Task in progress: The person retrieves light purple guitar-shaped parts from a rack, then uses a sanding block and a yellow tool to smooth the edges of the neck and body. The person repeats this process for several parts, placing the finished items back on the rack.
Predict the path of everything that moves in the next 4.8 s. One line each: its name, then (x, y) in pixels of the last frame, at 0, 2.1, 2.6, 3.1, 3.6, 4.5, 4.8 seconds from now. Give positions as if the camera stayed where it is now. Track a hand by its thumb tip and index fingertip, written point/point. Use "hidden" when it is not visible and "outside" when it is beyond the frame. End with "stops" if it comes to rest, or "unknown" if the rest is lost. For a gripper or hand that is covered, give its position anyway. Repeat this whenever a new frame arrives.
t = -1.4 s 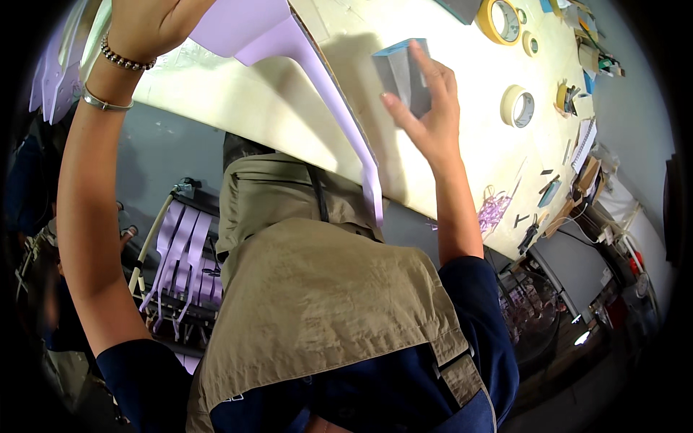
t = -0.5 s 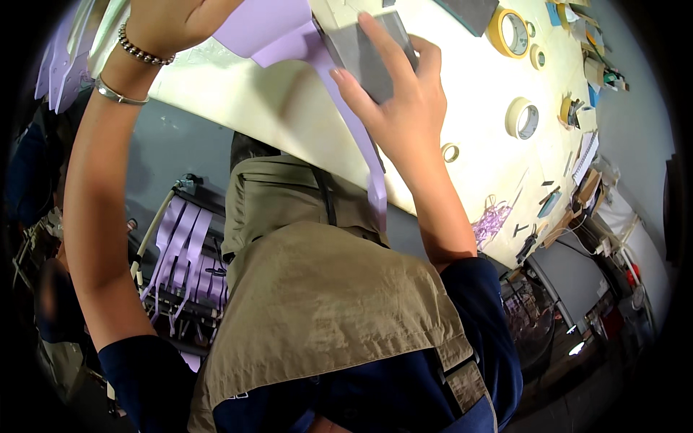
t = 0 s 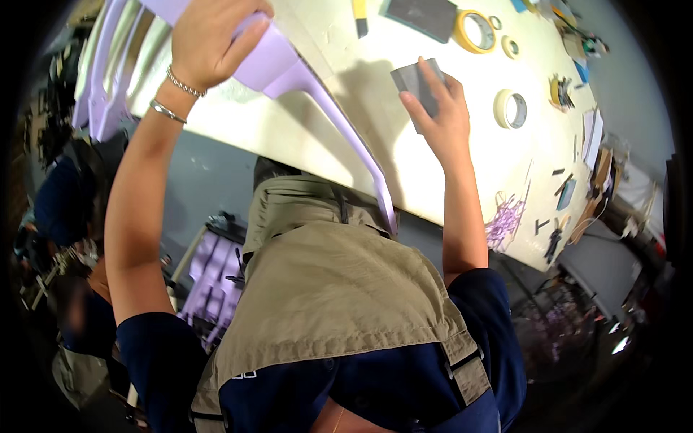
light purple ukulele: (265, 63) (269, 302) (273, 292) (275, 291) (275, 291) hidden hidden
light purple ukulele: hidden (236, 266) (236, 266) (234, 263) (267, 239) (260, 174) (235, 149)
left hand: (262, 36)/(264, 12) (239, 227)/(257, 221) (234, 233)/(249, 226) (230, 229)/(244, 224) (245, 241)/(276, 246) (103, 95)/(118, 105) (101, 168)/(120, 122)
right hand: (401, 104)/(420, 70) (249, 306)/(248, 310) (258, 310)/(252, 309) (216, 296)/(214, 289) (270, 257)/(270, 251) (364, 287)/(356, 243) (387, 212)/(362, 174)

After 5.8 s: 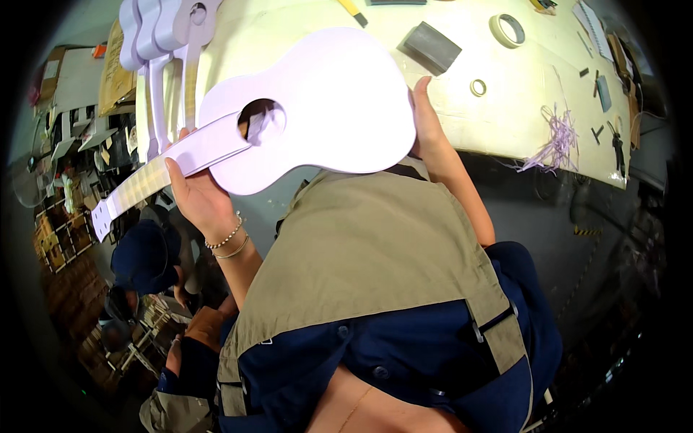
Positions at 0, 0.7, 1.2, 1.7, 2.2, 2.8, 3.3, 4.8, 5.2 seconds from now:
light purple ukulele: (271, 117) (276, 129) (254, 141) (248, 161) (261, 172) (250, 164) (242, 136) (255, 131) (290, 118)
left hand: (166, 162)/(176, 138) (181, 198)/(165, 147) (147, 229)/(147, 168) (172, 209)/(184, 186) (230, 181)/(240, 166) (159, 195)/(155, 186) (164, 161)/(140, 137) (170, 176)/(174, 153) (187, 173)/(185, 133)
right hand: (428, 74)/(385, 83) (399, 113)/(392, 86) (373, 93)/(375, 68) (338, 137)/(342, 68) (294, 207)/(255, 126) (322, 136)/(335, 63) (327, 120)/(310, 50) (389, 90)/(363, 75) (408, 80)/(388, 77)

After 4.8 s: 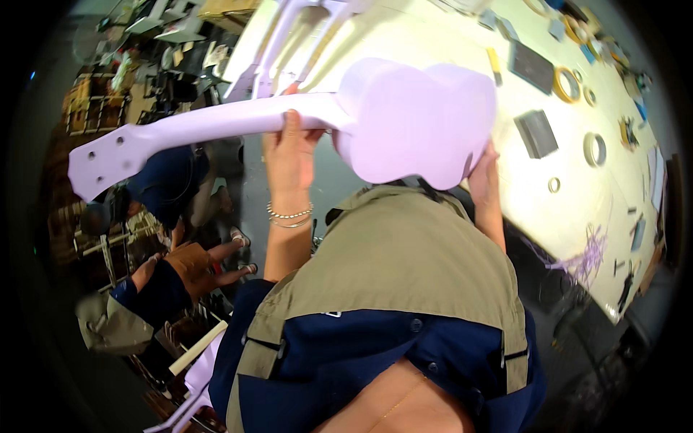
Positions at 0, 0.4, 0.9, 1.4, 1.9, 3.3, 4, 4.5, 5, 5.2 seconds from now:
light purple ukulele: (368, 117) (397, 125) (414, 116) (395, 106) (319, 101) (424, 58) (457, 55) (457, 86) (488, 92) (474, 81)
strip of purple masking tape: hidden hidden hidden hidden hidden hidden (354, 182) (293, 106) (178, 156) (214, 199)
left hand: (289, 108)/(298, 90) (331, 118)/(338, 81) (285, 113)/(298, 69) (280, 115)/(299, 62) (328, 47)/(311, 32) outside (307, 221)/(296, 213) (146, 167)/(152, 164) (127, 259)/(124, 254) (176, 242)/(175, 239)
right hand: (499, 153)/(478, 126) (510, 150)/(491, 137) (515, 145)/(489, 134) (498, 139)/(462, 140) (504, 137)/(459, 137) (382, 65)/(398, 5) outside (484, 32)/outside (550, 66)/(507, 22) (534, 35)/outside

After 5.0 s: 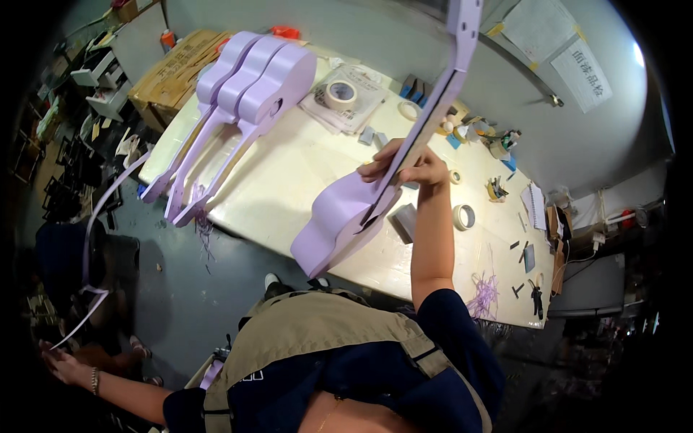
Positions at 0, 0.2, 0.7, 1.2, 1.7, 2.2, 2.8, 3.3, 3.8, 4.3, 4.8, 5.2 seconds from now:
light purple ukulele: (363, 206) (352, 198) (341, 224) (364, 267) (355, 258) (357, 265) (358, 256) (358, 255) (357, 257) stops
gray and blue sanding block: (404, 223) (404, 223) (404, 223) (404, 223) (404, 223) (404, 223) (404, 223) (404, 223) (404, 223) (404, 223) (390, 222) (376, 226)
yellow-handled scraper blade: (368, 177) (368, 177) (368, 177) (368, 177) (368, 177) (362, 180) (353, 186) (370, 208) (374, 211) (364, 183) stops
strip of purple masking tape: (88, 249) (124, 303) (203, 210) (195, 215) hidden hidden hidden hidden hidden hidden hidden hidden
right hand: (407, 178)/(378, 152) (397, 158)/(397, 126) (338, 186)/(357, 140) (349, 245)/(339, 226) (348, 194)/(355, 198) (362, 188)/(370, 188) (341, 199)/(338, 197) (361, 220)/(357, 217) (366, 225)/(362, 222) (374, 200)/(379, 200) (384, 227)/(383, 205) (368, 228)/(363, 212)

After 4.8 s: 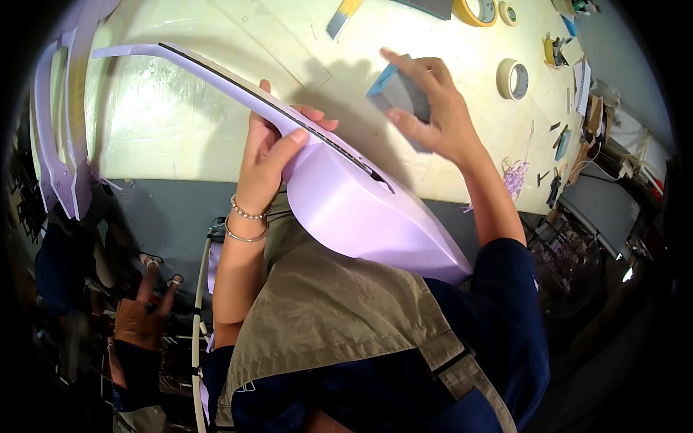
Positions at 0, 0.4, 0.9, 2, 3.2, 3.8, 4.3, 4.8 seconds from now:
light purple ukulele: (330, 179) (333, 184) (336, 177) (346, 170) (350, 160) (350, 164) (382, 172) (237, 35)
gray and blue sanding block: (403, 100) (368, 128) (353, 125) (303, 105) (175, 42) (296, 105) outside (518, 150)
left hand: (295, 120)/(272, 81) (250, 100)/(262, 82) (246, 101)/(268, 79) (253, 101)/(276, 78) (271, 104)/(290, 84) (263, 102)/(278, 77) (393, 101)/(295, 8) (392, 115)/(420, 108)
right hand: (388, 113)/(387, 55) (349, 136)/(337, 90) (339, 125)/(331, 85) (294, 86)/(289, 57) (168, 29)/(196, 7) (280, 80)/(280, 55) outside (541, 124)/(517, 91)

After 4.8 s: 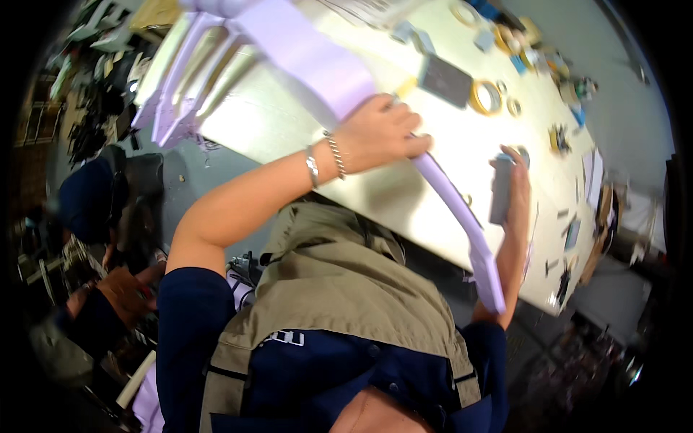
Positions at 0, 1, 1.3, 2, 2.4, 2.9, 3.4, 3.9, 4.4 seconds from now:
light purple ukulele: (336, 84) (324, 119) (324, 120) (316, 118) (311, 114) (305, 126) (303, 125) (307, 128) (307, 130)
gray and blue sanding block: (504, 187) (442, 207) (429, 185) (431, 151) (442, 132) stops
yellow-handled scraper blade: (405, 88) (405, 88) (405, 88) (405, 88) (399, 96) (379, 85) (416, 159) (367, 125) (362, 125)
left hand: (409, 141)/(424, 137) (355, 93)/(352, 89) (359, 95)/(353, 92) (354, 106)/(347, 97) (359, 196)/(352, 201) (383, 175)/(378, 163) (378, 146)/(372, 144) (377, 149)/(374, 153) (377, 148)/(375, 153)
right hand: (519, 165)/(505, 150) (428, 210)/(432, 193) (411, 185)/(415, 169) (425, 142)/(420, 130) (396, 85)/(400, 78) (367, 103)/(376, 93) (414, 170)/(407, 166) (379, 131)/(372, 124) (375, 128)/(376, 125)

